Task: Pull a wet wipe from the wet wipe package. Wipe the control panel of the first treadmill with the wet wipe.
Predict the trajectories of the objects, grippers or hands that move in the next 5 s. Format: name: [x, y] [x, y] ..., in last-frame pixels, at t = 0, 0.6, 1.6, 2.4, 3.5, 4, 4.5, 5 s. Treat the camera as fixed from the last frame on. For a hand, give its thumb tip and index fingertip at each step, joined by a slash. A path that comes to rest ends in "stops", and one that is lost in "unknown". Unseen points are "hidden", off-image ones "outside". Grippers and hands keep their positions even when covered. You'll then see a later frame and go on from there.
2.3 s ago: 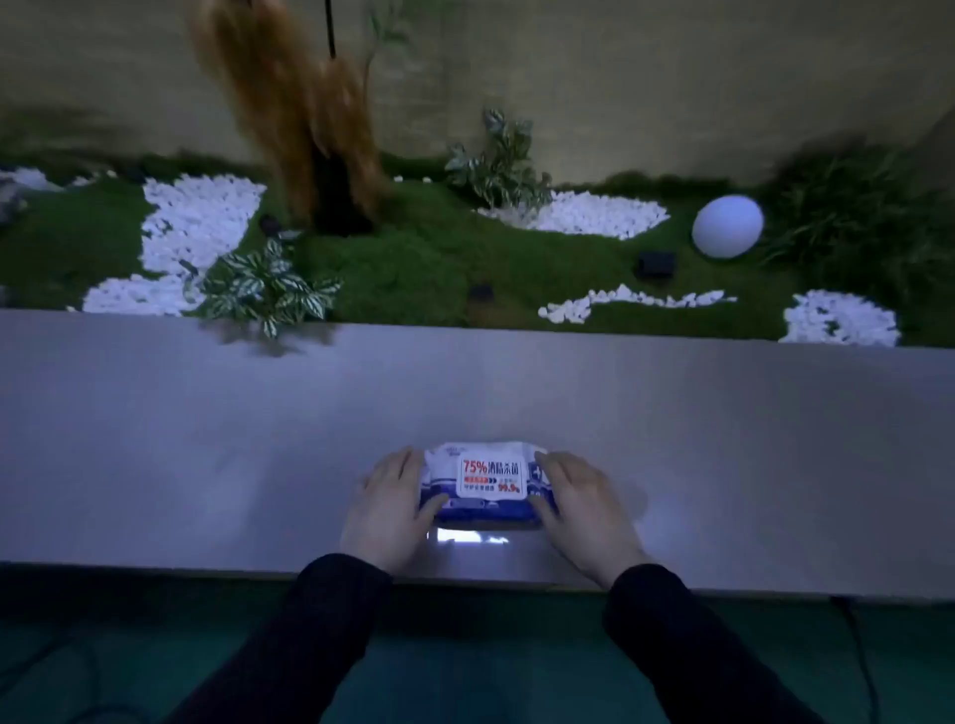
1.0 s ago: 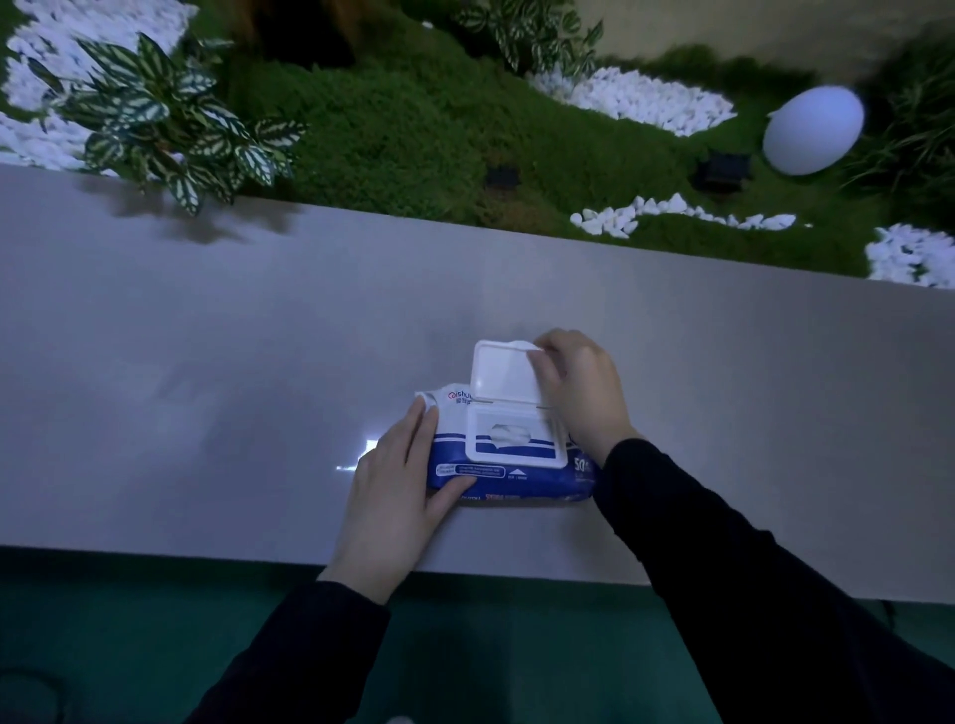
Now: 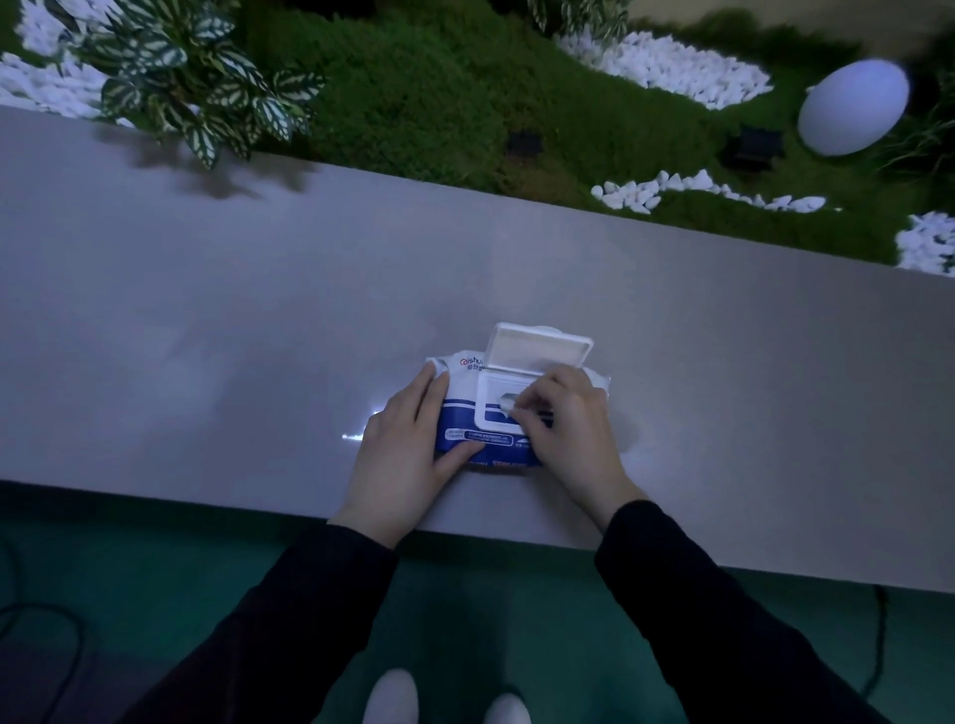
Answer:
white wet wipe: hidden [552, 385] [627, 469] hidden hidden hidden hidden hidden
left hand: [480, 437]/[442, 374] [483, 438]/[443, 372] [525, 464]/[512, 413] unknown
right hand: [515, 412]/[520, 414] [598, 355]/[599, 361] [666, 433]/[669, 442] unknown

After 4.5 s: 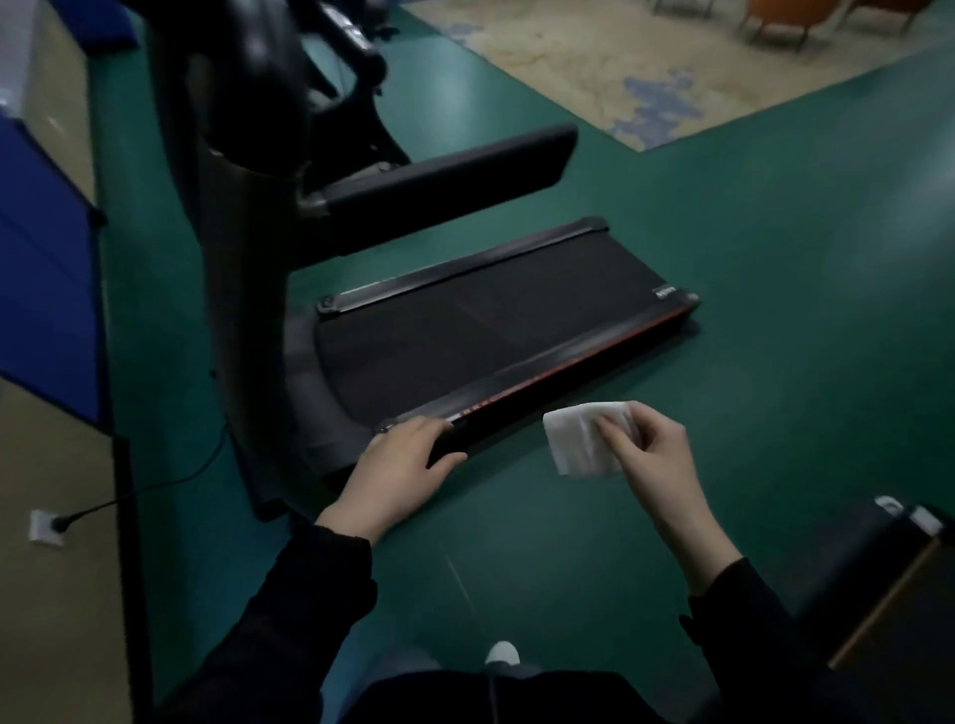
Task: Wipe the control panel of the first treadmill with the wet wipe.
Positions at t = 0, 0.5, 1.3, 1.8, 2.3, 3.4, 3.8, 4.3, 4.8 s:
white wet wipe: [585, 437] [746, 433] [792, 257] [776, 173] [674, 124] [480, 11] outside outside outside
left hand: [465, 448]/[452, 419] [624, 412]/[613, 384] [693, 269]/[670, 264] [702, 212]/[670, 213] [622, 166]/[594, 172] [479, 66]/[458, 86] outside/[418, 6] outside outside
right hand: [600, 421]/[604, 438] [760, 423]/[784, 449] [801, 247]/[816, 258] [777, 162]/[788, 169] [674, 114]/[678, 118] [472, 3]/[483, 5] outside outside outside

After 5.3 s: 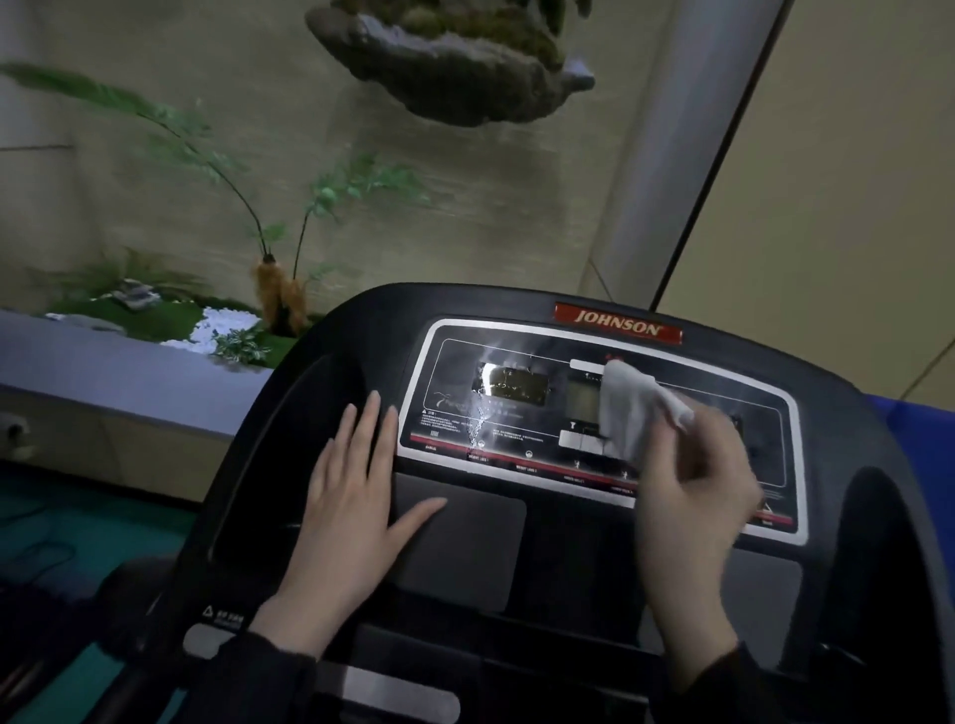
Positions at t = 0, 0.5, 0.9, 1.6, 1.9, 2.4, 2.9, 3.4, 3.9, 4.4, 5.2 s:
white wet wipe: [634, 411] [561, 387] [502, 407] [483, 359] [482, 424] [535, 441] [509, 409] [497, 365] [566, 415] [607, 434] [659, 459]
left hand: [444, 495]/[389, 408] [431, 498]/[391, 411] [430, 497]/[390, 414] [427, 498]/[388, 414] [426, 500]/[390, 414] [427, 501]/[390, 415] [448, 503]/[392, 415] [455, 506]/[391, 414] [550, 522]/[481, 417] [563, 521]/[491, 419] [595, 565]/[513, 465]
right hand: [653, 412]/[639, 409] [560, 403]/[562, 382] [512, 424]/[508, 408] [493, 374]/[489, 362] [494, 440]/[491, 433] [547, 456]/[542, 451] [522, 424]/[517, 418] [513, 378]/[509, 373] [585, 430]/[578, 423] [626, 451]/[621, 446] [675, 473]/[672, 472]

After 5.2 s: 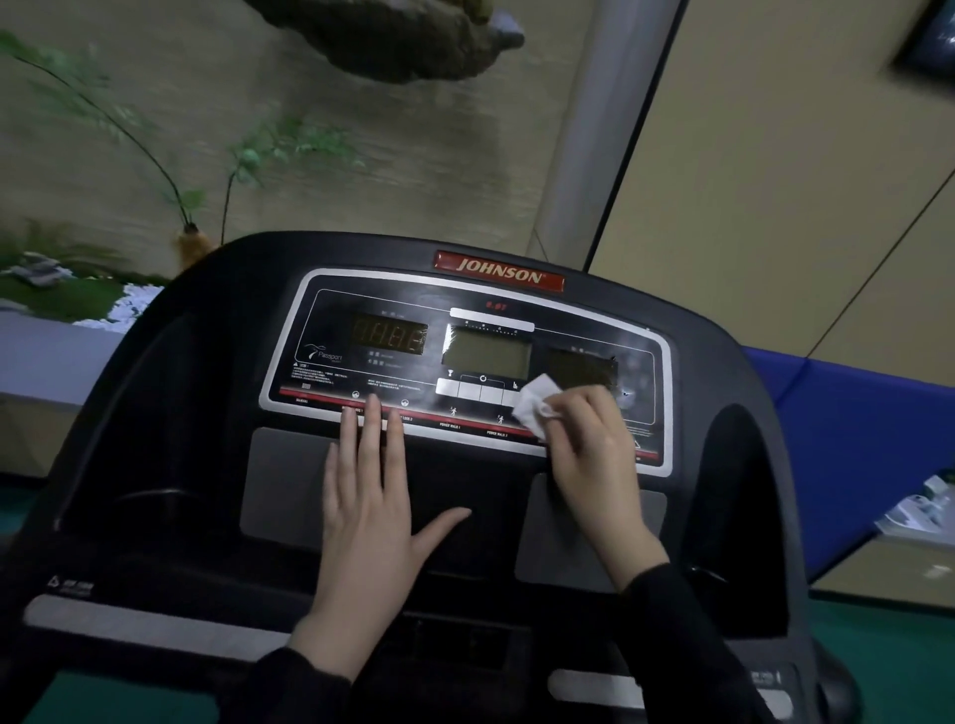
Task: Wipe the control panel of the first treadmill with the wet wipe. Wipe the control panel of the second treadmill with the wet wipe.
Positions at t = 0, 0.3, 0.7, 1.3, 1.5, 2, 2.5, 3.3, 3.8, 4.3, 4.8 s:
white wet wipe: [537, 403] [572, 328] [587, 394] [644, 412] [599, 421] [591, 331] [531, 399] [212, 565] outside hidden hidden
left hand: [467, 507]/[389, 414] [470, 506]/[388, 415] [469, 509]/[390, 418] [469, 511]/[389, 419] [470, 511]/[389, 419] [469, 512]/[388, 419] [460, 514]/[390, 419] outside unknown
right hand: [552, 415]/[548, 414] [587, 348]/[578, 340] [602, 408]/[597, 406] [656, 430]/[653, 421] [613, 437]/[609, 431] [607, 348]/[600, 336] [554, 411]/[545, 408] [234, 560]/[222, 565] outside unknown

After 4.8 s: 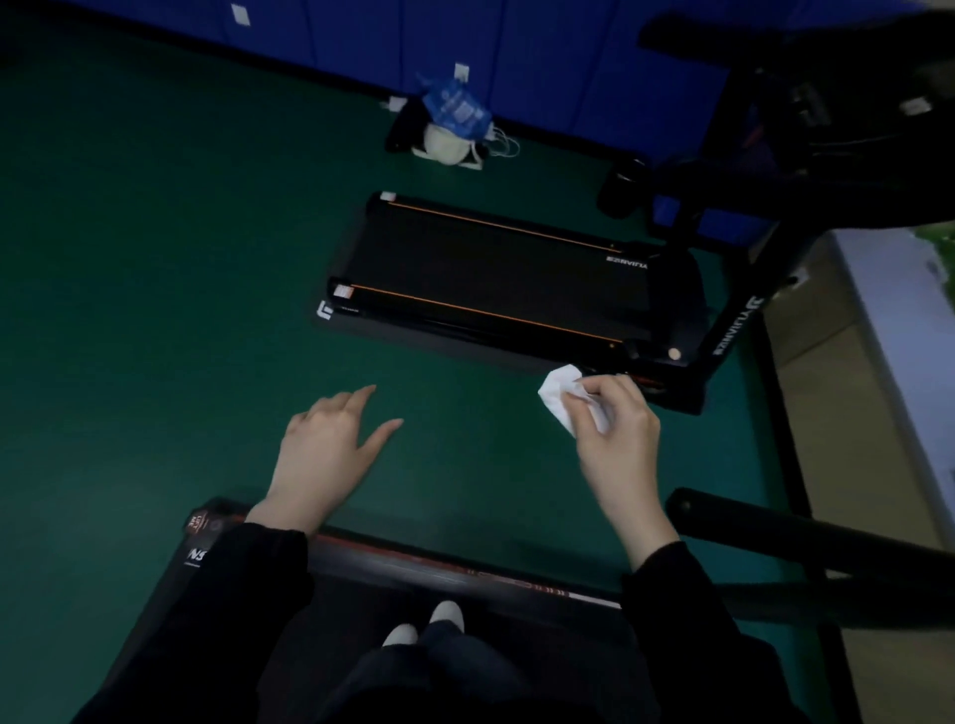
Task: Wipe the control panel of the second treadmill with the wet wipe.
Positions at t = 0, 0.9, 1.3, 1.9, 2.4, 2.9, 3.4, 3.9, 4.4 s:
white wet wipe: [566, 396] [522, 256] [500, 221] [541, 156] [576, 125] [607, 103] [656, 45] [732, 41] [801, 45]
left hand: [398, 421]/[367, 389] [424, 264]/[412, 251] [415, 222]/[403, 212] [475, 153]/[464, 144] [513, 101]/[500, 102] [554, 83]/[545, 85] [618, 32]/[617, 36] [701, 20]/[702, 34] [780, 19]/[785, 32]
right hand: [572, 395]/[568, 398] [525, 254]/[523, 254] [503, 221]/[501, 221] [544, 157]/[542, 157] [578, 125]/[578, 125] [610, 106]/[610, 103] [658, 47]/[657, 45] [732, 45]/[732, 40] [799, 52]/[800, 43]

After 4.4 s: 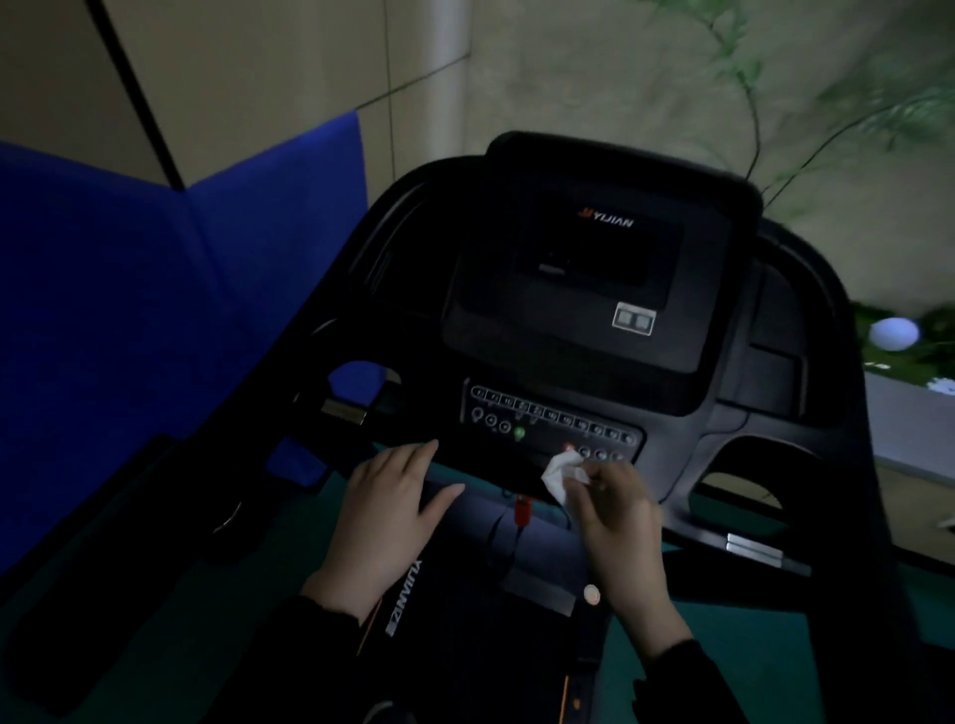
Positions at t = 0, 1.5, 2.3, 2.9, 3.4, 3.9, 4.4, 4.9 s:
white wet wipe: [564, 475] [619, 263] [550, 237] [536, 229] [573, 250] [606, 256] [626, 232] [625, 272]
left hand: [462, 483]/[435, 438] [541, 287]/[511, 241] stops
right hand: [576, 485]/[577, 487] [621, 266]/[621, 270] [555, 244]/[555, 244] [539, 234]/[540, 235] [575, 257]/[578, 258] [611, 261]/[610, 263] [632, 236]/[631, 240] [629, 278]/[629, 280]

